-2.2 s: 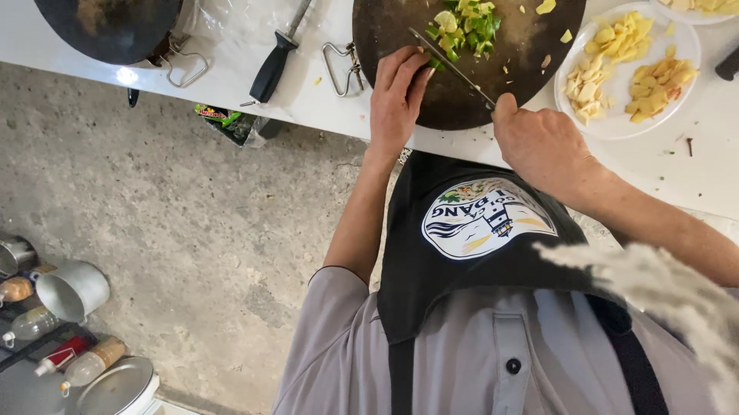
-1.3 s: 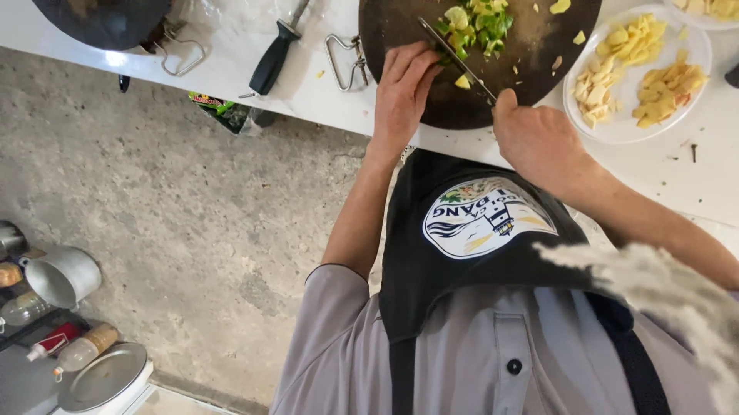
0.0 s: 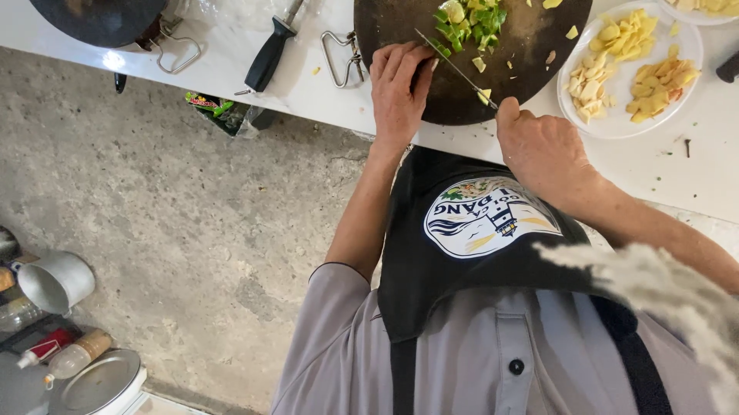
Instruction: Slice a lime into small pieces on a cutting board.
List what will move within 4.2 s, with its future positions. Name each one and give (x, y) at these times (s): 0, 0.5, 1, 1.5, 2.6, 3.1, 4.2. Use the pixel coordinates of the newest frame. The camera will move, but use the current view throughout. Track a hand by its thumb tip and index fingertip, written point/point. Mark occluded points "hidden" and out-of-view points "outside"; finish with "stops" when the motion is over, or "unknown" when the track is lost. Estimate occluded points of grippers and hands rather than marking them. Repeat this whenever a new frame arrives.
cleaver with wooden handle: (468, 81) (469, 83) (439, 52) (443, 45) (514, 94) (493, 106) (551, 88)
pile of chopped lime pieces: (471, 23) (471, 23) (471, 23) (471, 23) (471, 23) (471, 23) (526, 16)
left hand: (433, 64)/(428, 51) (437, 63)/(434, 52) (434, 61)/(431, 51) (435, 65)/(433, 52) (450, 80)/(447, 72) (442, 82)/(442, 71) (517, 63)/outside
right hand: (518, 132)/(522, 128) (516, 136)/(520, 129) (489, 108)/(490, 92) (489, 102)/(493, 91) (543, 138)/(565, 136) (543, 153)/(551, 145) (552, 139)/(571, 146)

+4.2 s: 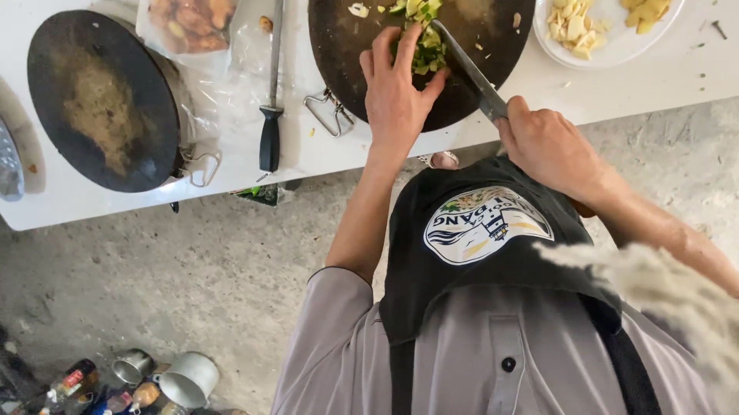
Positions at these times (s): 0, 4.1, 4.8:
cleaver with wooden handle: (479, 83) (655, 43) (671, 53)
right hand: (502, 124)/(523, 123) (650, 56)/(651, 73) (662, 72)/(663, 95)

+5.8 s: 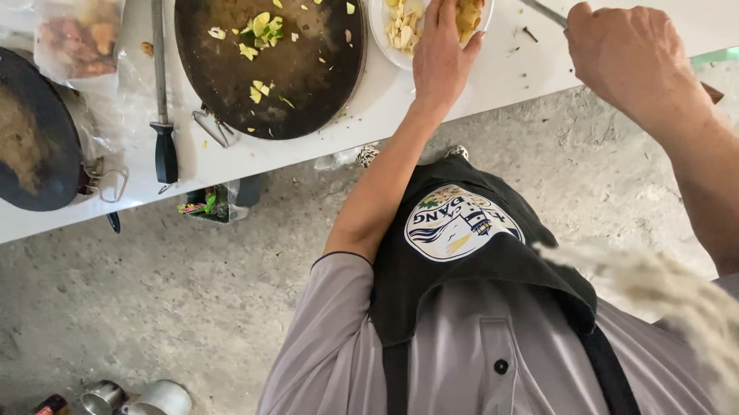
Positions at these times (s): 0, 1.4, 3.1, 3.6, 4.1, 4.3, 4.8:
cleaver with wooden handle: (548, 14) (352, 53) (551, 0) (548, 6) (567, 26) (513, 62) (390, 99)
right hand: (578, 34)/(599, 36) (373, 64)/(386, 66) (569, 22)/(578, 20) (568, 24)/(578, 24) (579, 51)/(585, 51) (540, 89)/(544, 91) (426, 120)/(435, 116)

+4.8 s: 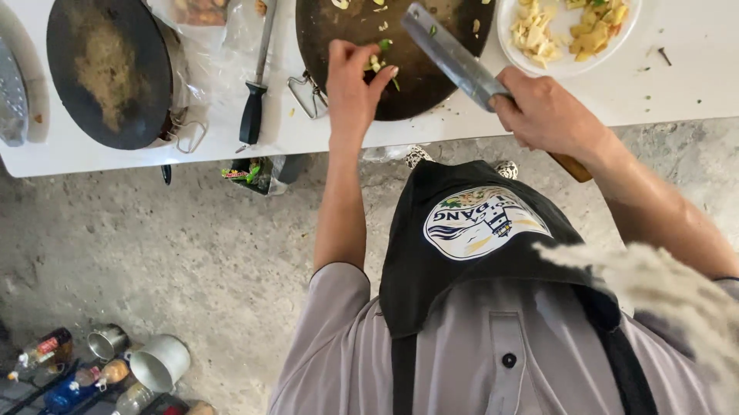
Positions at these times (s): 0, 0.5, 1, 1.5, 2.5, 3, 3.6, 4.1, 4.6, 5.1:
cleaver with wooden handle: (465, 67) (588, 91) (490, 91) (468, 29) outside outside (508, 3) outside (440, 23) (408, 15)
green lime: hidden hidden hidden hidden hidden hidden outside (388, 20) stops
left hand: (391, 72)/(372, 49) (360, 58)/(357, 49) (362, 58)/(347, 28) outside unknown
right hand: (499, 98)/(507, 97) (594, 140)/(593, 144) (523, 132)/(528, 132) (503, 60)/(520, 59) outside (662, 6)/(670, 7) (559, 35)/(568, 17) (490, 36)/(503, 22) (496, 56)/(508, 44) (469, 42)/(472, 31)

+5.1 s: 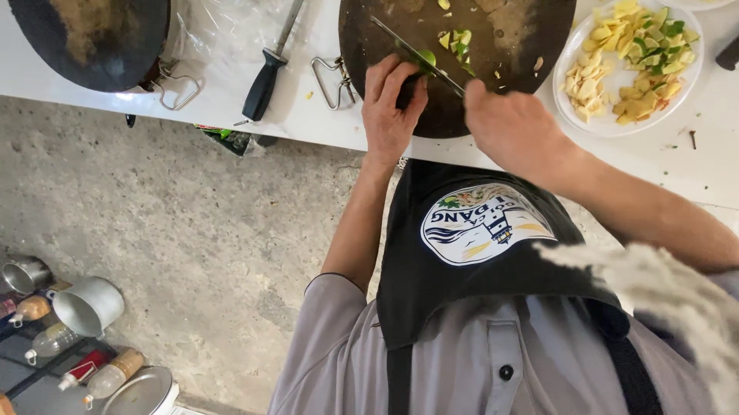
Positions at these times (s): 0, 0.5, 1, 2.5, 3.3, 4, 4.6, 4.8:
cleaver with wooden handle: (432, 68) (424, 60) (453, 58) (448, 80) (440, 83) (487, 79) (469, 99) (465, 105)
green lime: (416, 66) (418, 69) (420, 72) (424, 78) (420, 75) (431, 89) (420, 86) (420, 86)
left hand: (421, 82)/(412, 66) (419, 82)/(410, 68) (426, 86)/(415, 59) (429, 85)/(428, 72) (421, 87)/(419, 76) (429, 102)/(432, 73) (431, 100)/(417, 72) (427, 101)/(414, 77)
right hand: (482, 113)/(488, 105) (470, 111)/(474, 99) (494, 109)/(510, 109) (498, 132)/(502, 122) (485, 128)/(488, 118) (515, 130)/(539, 130) (511, 145)/(524, 143) (511, 149)/(522, 146)

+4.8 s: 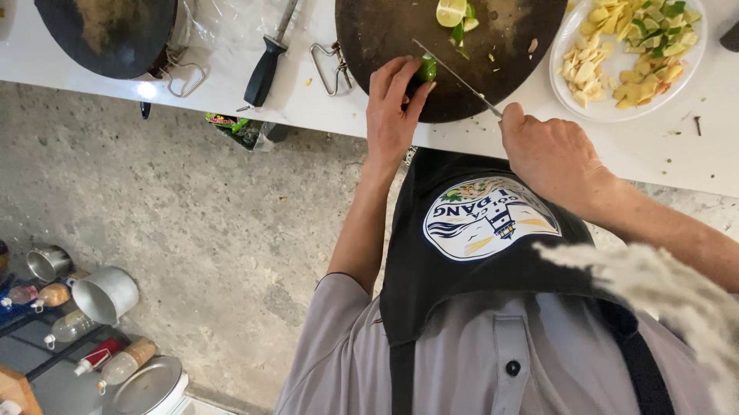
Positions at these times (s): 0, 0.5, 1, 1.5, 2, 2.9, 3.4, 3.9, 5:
cleaver with wooden handle: (470, 89) (423, 57) (454, 85) (421, 59) (454, 76) (417, 52) (422, 37) (455, 70) (414, 51)
green lime: (425, 69) (418, 69) (420, 70) (416, 66) (420, 63) (422, 68) (420, 59) (410, 63) (411, 60)
left hand: (431, 85)/(419, 60) (425, 83)/(420, 67) (424, 81)/(416, 67) (420, 83)/(414, 67) (420, 76)/(411, 65) (419, 79)/(410, 64) (415, 75)/(408, 61) (413, 73)/(403, 61) (413, 76)/(411, 66)
right hand: (517, 134)/(529, 131) (476, 108)/(479, 98) (510, 131)/(515, 125) (472, 108)/(475, 95) (506, 126)/(511, 121) (464, 96)/(464, 76) (468, 92)/(470, 79) (504, 126)/(510, 118) (469, 102)/(471, 89)

